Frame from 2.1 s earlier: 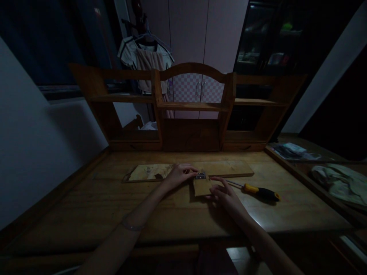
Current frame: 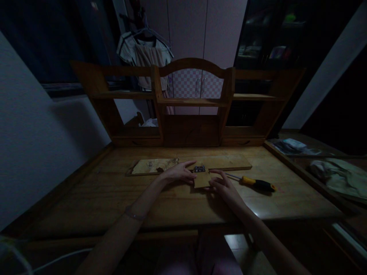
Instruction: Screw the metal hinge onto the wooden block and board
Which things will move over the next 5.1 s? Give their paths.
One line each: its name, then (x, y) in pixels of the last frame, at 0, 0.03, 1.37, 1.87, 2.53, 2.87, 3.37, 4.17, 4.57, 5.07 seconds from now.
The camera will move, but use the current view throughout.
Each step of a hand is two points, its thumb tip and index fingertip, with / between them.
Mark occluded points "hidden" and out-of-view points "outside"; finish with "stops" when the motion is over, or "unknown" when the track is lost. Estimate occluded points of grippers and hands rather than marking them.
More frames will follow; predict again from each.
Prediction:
yellow and black screwdriver: (252, 182) (252, 182) (219, 132) (208, 138) (206, 142) (204, 143) stops
left hand: (197, 177)/(195, 162) (197, 177)/(195, 162) (196, 182)/(199, 164) (197, 182)/(199, 166) stops
right hand: (210, 180)/(211, 172) (210, 180)/(211, 172) (213, 126)/(213, 114) (205, 134)/(207, 128) (204, 137)/(204, 132) (202, 138)/(202, 133) stops

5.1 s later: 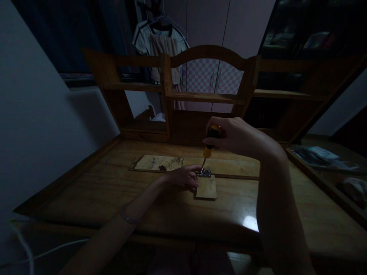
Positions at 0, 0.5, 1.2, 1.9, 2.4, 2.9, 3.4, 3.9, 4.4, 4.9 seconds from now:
left hand: (201, 187)/(205, 172) (201, 187)/(205, 171) (201, 187)/(205, 170) (200, 187)/(202, 165) (200, 187)/(202, 165) (199, 188)/(204, 166) stops
right hand: (206, 141)/(208, 135) (209, 140)/(211, 133) (202, 141)/(205, 135) (203, 137)/(201, 131) (202, 138)/(198, 130) (206, 136)/(197, 124) (204, 134)/(202, 125) (203, 131)/(207, 130) (203, 130)/(200, 124) (207, 128)/(204, 124)

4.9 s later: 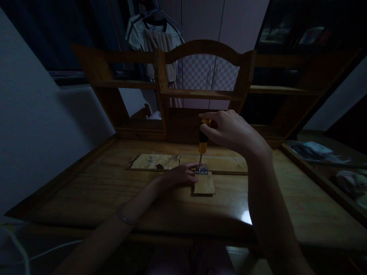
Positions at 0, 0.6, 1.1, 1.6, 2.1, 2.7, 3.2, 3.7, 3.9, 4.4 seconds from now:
left hand: (200, 181)/(203, 165) (200, 176)/(203, 164) (196, 174)/(201, 164) stops

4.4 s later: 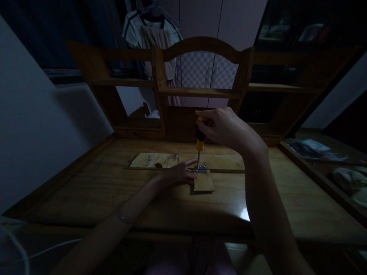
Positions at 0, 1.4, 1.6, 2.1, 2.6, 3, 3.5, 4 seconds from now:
right hand: (199, 122)/(195, 116) (202, 122)/(194, 120) (204, 122)/(194, 120) (205, 122)/(195, 114) (204, 120)/(201, 119) (198, 122)/(196, 118) (193, 122)/(200, 127) (205, 122)/(196, 119)

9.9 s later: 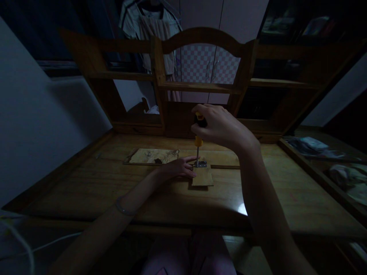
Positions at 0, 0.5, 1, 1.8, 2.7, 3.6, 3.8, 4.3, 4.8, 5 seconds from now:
left hand: (196, 176)/(199, 158) (197, 177)/(199, 157) (197, 175)/(200, 158) (197, 175)/(203, 162) (199, 169)/(204, 163) stops

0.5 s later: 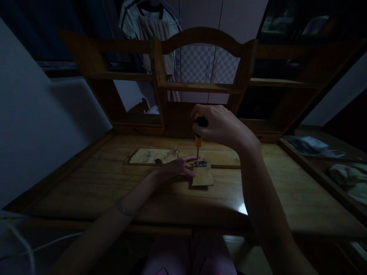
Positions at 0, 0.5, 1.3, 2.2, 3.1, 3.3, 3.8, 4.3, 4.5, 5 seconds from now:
left hand: (197, 177)/(199, 157) (197, 175)/(200, 158) (197, 175)/(203, 162) (199, 169)/(204, 163) stops

